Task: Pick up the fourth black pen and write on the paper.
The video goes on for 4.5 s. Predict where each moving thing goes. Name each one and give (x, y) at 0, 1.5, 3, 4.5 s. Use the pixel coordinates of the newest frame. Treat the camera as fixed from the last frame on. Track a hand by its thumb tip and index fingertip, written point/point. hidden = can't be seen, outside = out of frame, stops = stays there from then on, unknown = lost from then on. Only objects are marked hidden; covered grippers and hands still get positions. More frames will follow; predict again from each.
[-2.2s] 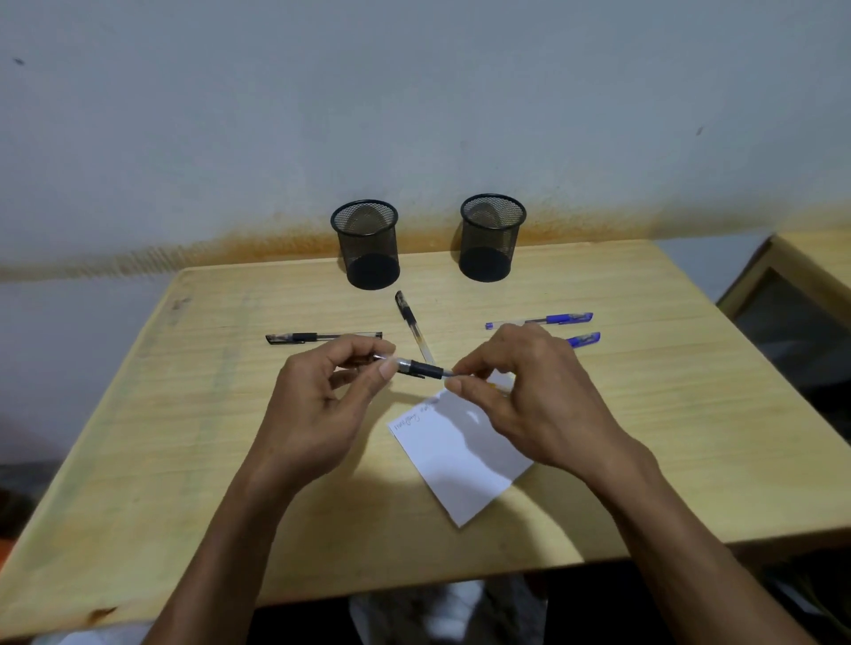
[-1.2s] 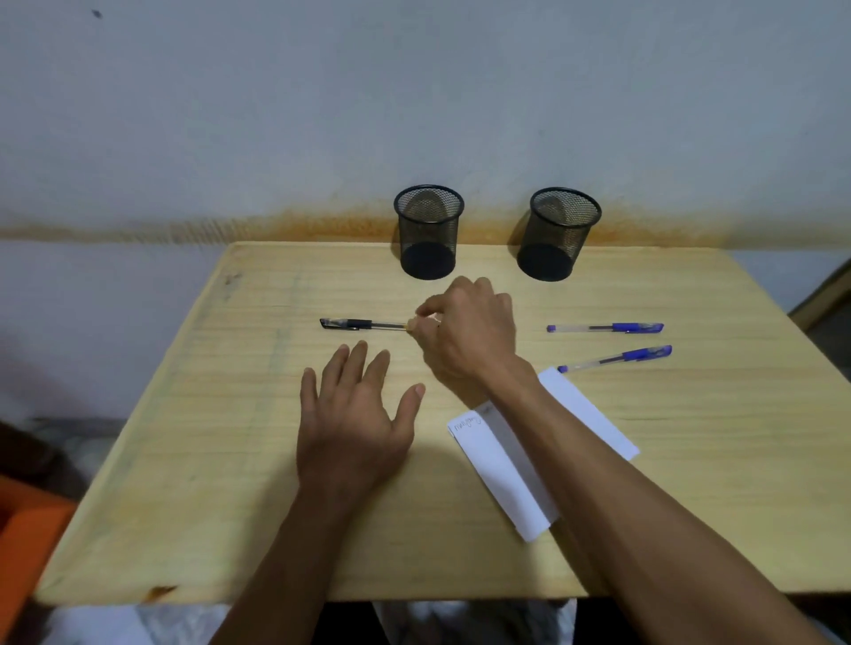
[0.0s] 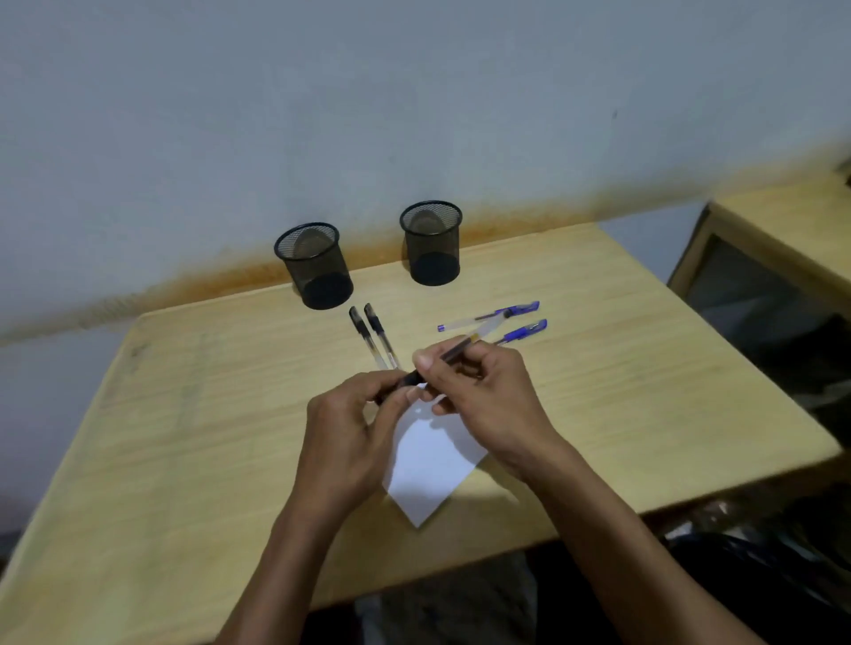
black gel pen: (425, 370) (447, 366) (452, 370) (460, 365)
black pen cap: (387, 394) (288, 400) stops
left hand: (407, 391)/(409, 376) (388, 444)/(378, 422) stops
right hand: (422, 355)/(421, 356) (410, 397)/(416, 392) (416, 398)/(426, 395) (421, 390)/(435, 391)

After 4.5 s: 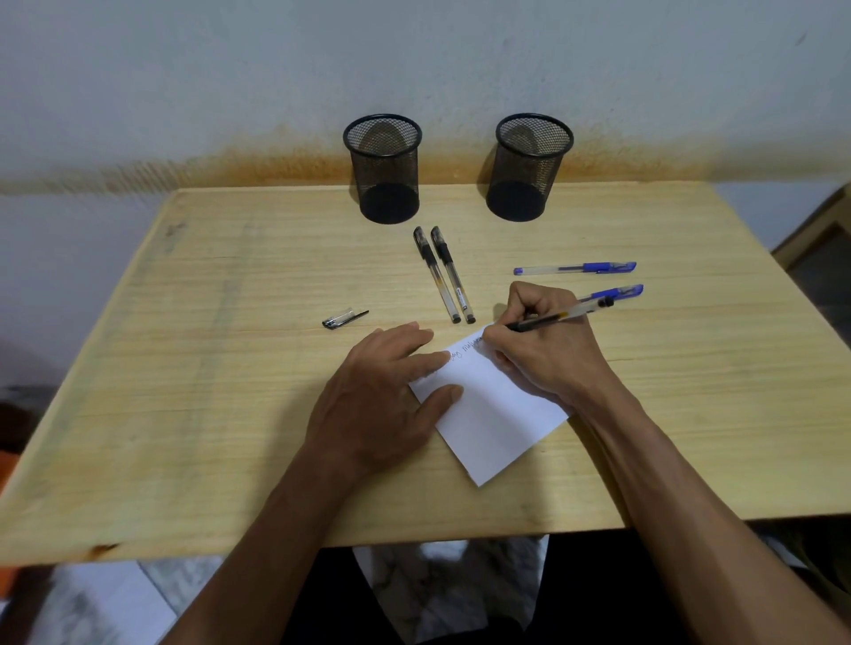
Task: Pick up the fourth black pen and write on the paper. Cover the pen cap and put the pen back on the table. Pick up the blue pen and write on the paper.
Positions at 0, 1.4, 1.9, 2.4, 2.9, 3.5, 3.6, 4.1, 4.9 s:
black gel pen: (553, 318) (600, 311) (574, 306) (534, 320) (507, 279) (474, 268) stops
blue gel pen: (588, 299) (588, 299) (588, 299) (588, 299) (588, 299) (588, 299) (588, 299) (581, 299) (543, 278)
black pen cap: (343, 318) (461, 324) (469, 325) (461, 326) (466, 234) stops
blue pen cap: (630, 290) (630, 290) (630, 290) (630, 290) (630, 290) (630, 290) (630, 290) (579, 301) (462, 326)
left hand: (453, 388)/(441, 362) (440, 331)/(450, 319) (456, 330)/(464, 320) (443, 330)/(459, 327) (422, 306)/(397, 262) (392, 313)/(361, 281) (391, 314)/(360, 281) (391, 314)/(359, 284) (477, 335)/(474, 307)
right hand: (493, 336)/(511, 341) (529, 310)/(544, 310) (501, 318)/(508, 312) (530, 323)/(534, 303) (509, 282)/(518, 302) (485, 258)/(490, 265) (484, 252)/(490, 267) (569, 291)/(576, 284) (517, 276)/(510, 284)

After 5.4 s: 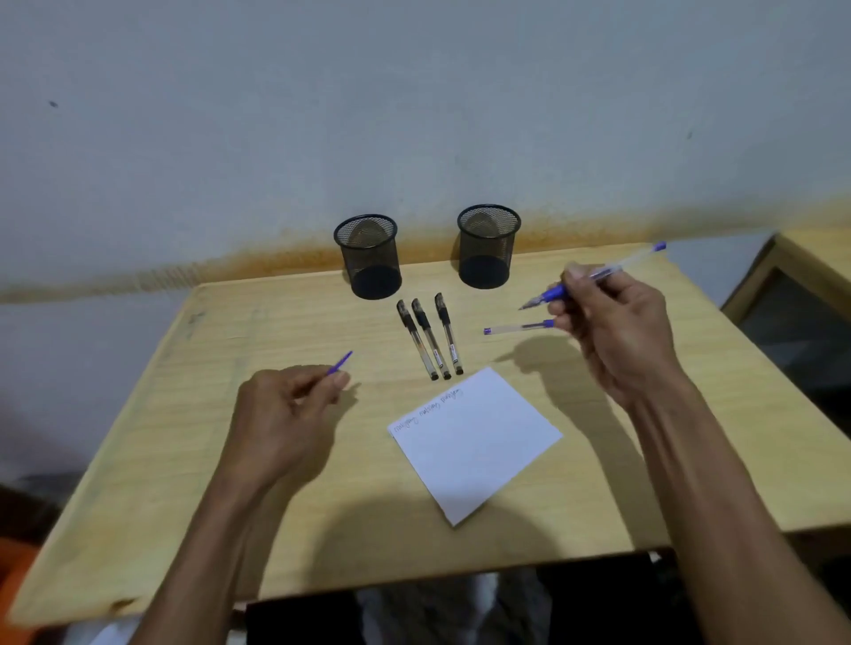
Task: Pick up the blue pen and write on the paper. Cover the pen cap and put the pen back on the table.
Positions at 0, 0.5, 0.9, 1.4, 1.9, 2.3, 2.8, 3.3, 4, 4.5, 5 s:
blue gel pen: (594, 277) (544, 351) (516, 358) (513, 364) (514, 362) (516, 362) (520, 362) (547, 351) (537, 364) (520, 353) (499, 360)
blue pen cap: (339, 363) (350, 358) (345, 360) (345, 360) (345, 360) (345, 360) (345, 360) (345, 360) (354, 363) (414, 364) (427, 377)
left hand: (344, 376)/(349, 382) (349, 364)/(346, 375) (424, 399)/(414, 382) (443, 428)/(438, 407) (443, 427)/(438, 407) (443, 426)/(439, 407) (443, 427)/(439, 407) (440, 427)/(434, 406) (348, 371)/(352, 376) (414, 376)/(418, 365) (426, 388)/(435, 369)
right hand: (568, 270)/(563, 278) (489, 374)/(500, 369) (472, 386)/(474, 376) (474, 390)/(486, 388) (475, 392)/(491, 388) (479, 390)/(494, 386) (478, 384)/(493, 384) (498, 364)/(511, 366) (485, 367)/(494, 366) (459, 356)/(463, 353) (446, 373)/(455, 365)

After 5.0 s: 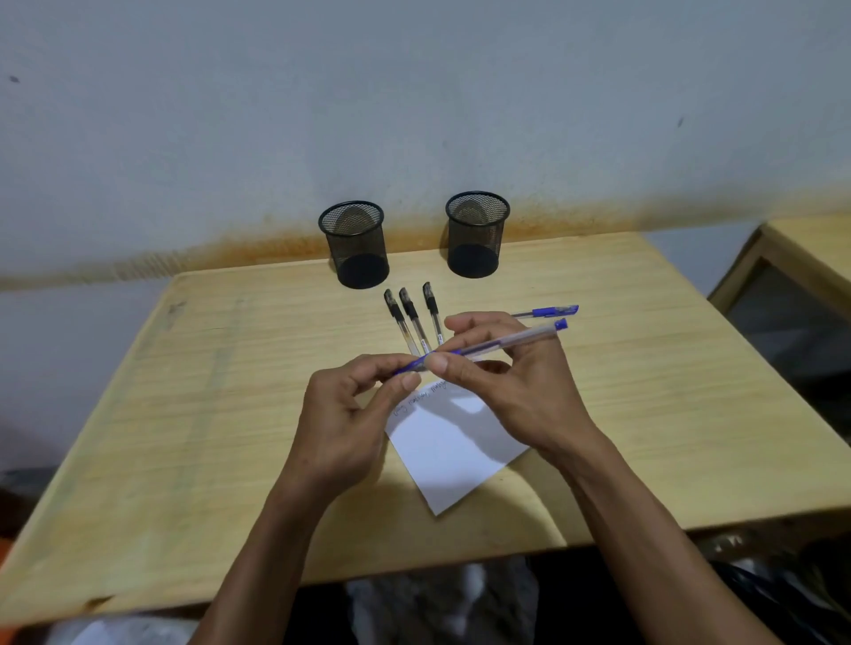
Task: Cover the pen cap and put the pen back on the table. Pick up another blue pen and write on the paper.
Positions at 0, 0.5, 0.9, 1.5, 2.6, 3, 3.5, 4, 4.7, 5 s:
blue gel pen: (484, 347) (489, 343) (470, 350) (483, 335) (472, 323) stops
blue gel pen: (528, 314) (528, 314) (528, 314) (528, 314) (526, 281) (475, 304) (472, 295) (539, 322) (528, 341) (531, 347)
blue pen cap: (412, 366) (422, 379) (415, 363) (453, 311) (448, 302) stops
blue pen cap: (566, 310) (566, 310) (566, 310) (566, 310) (473, 332) (427, 344) (380, 346) (339, 348) (336, 358) (336, 358)
left hand: (412, 377)/(420, 358) (419, 376)/(436, 383) (398, 357)/(412, 374) (364, 346)/(346, 361) (368, 355)/(342, 350) (436, 351)/(430, 329) (395, 346)/(409, 353) (341, 355)/(336, 358) (435, 396)/(427, 376) (440, 417)/(435, 393)
right hand: (432, 362)/(441, 353) (433, 362)/(437, 358) (472, 351)/(484, 343) (493, 333)/(494, 353) (523, 281)/(525, 280) (460, 300)/(460, 311) (458, 293)/(451, 301) (490, 335)/(511, 329) (479, 367)/(484, 358) (479, 373)/(484, 363)

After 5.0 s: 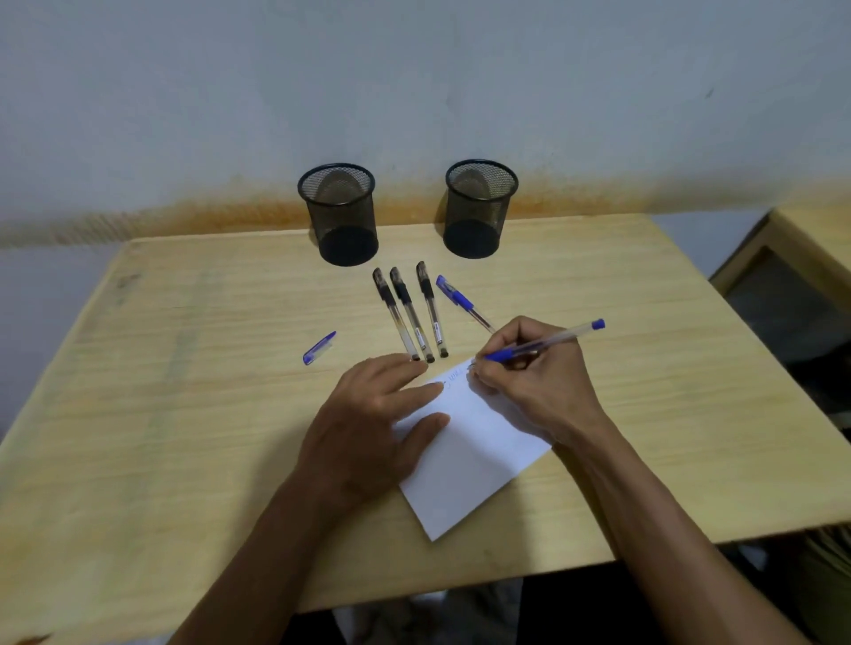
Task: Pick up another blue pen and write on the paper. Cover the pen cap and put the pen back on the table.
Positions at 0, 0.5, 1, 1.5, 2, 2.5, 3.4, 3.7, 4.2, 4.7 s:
blue gel pen: (540, 343) (538, 355) (544, 353) (548, 354) (555, 350) (597, 350) (599, 346) (592, 346) (570, 351) (555, 343)
blue pen cap: (319, 348) (319, 348) (319, 348) (319, 348) (319, 348) (319, 348) (338, 335) (427, 356) (451, 385) (453, 381)
left hand: (438, 418)/(431, 390) (440, 419)/(432, 392) (440, 419)/(433, 392) (440, 421)/(433, 396) (439, 419)/(434, 395) (431, 399)/(420, 382) (321, 345)/(333, 354) (401, 365)/(415, 354) (426, 385)/(448, 377) (427, 380)/(449, 365)
right hand: (481, 369)/(488, 359) (476, 372)/(497, 372) (481, 367)/(499, 367) (487, 369)/(506, 369) (493, 365)/(515, 368) (518, 337)/(545, 338) (538, 338)/(545, 331) (543, 339)/(525, 344) (503, 353)/(504, 359) (470, 362)/(473, 361)

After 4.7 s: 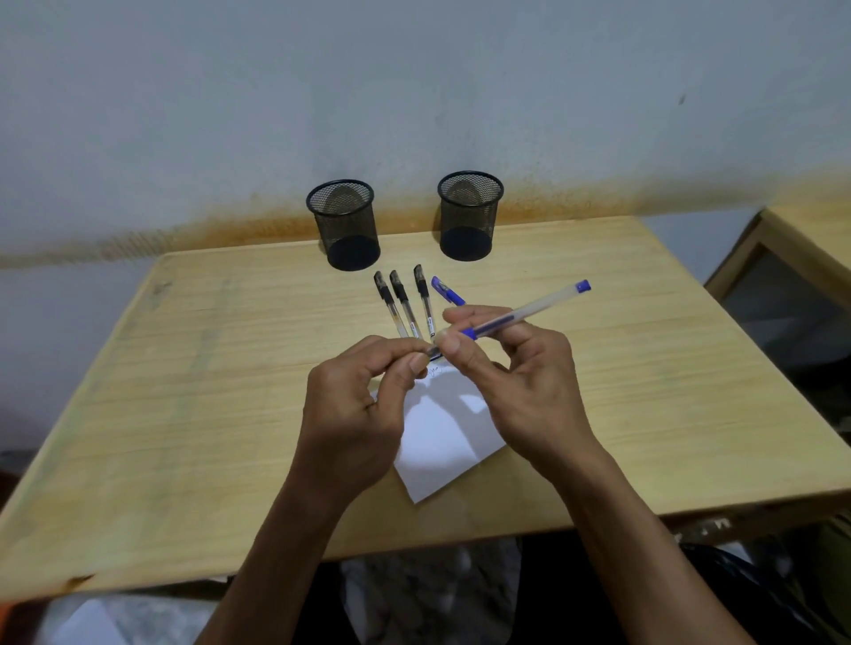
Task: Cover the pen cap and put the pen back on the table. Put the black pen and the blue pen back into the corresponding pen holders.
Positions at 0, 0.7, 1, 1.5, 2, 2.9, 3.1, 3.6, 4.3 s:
black gel pen: (406, 306) (406, 306) (406, 306) (406, 306) (406, 306) (399, 279) (373, 239) (296, 142) (323, 196)
black gel pen: (425, 302) (425, 302) (425, 302) (425, 302) (425, 302) (404, 281) (377, 240) (300, 143) (327, 198)
black gel pen: (391, 307) (391, 307) (391, 307) (391, 307) (391, 307) (395, 278) (368, 241) (291, 141) (319, 198)
blue gel pen: (459, 301) (459, 301) (459, 301) (459, 301) (459, 301) (481, 287) (490, 260) (505, 131) (487, 197)
blue gel pen: (513, 317) (482, 344) (495, 349) (498, 298) (495, 307) (485, 282) (499, 260) (510, 127) (491, 190)
blue pen cap: (440, 286) (440, 286) (440, 286) (440, 286) (440, 286) (448, 280) (460, 225) (520, 98) (492, 200)
blue pen cap: (429, 354) (424, 335) (444, 336) (470, 272) (467, 277) (457, 271) (477, 223) (527, 81) (495, 188)
left hand: (408, 353)/(427, 342) (409, 326)/(420, 325) (437, 320)/(445, 321) (425, 315)/(417, 303) (400, 302)/(371, 302) (408, 288)/(398, 279) (388, 220)/(393, 245) (296, 104)/(299, 95) (337, 165)/(321, 161)
right hand: (443, 336)/(444, 334) (488, 346)/(487, 342) (478, 351)/(480, 350) (496, 291)/(501, 305) (496, 275)/(513, 274) (482, 298)/(485, 292) (473, 256)/(485, 278) (493, 102)/(470, 121) (460, 168)/(473, 156)

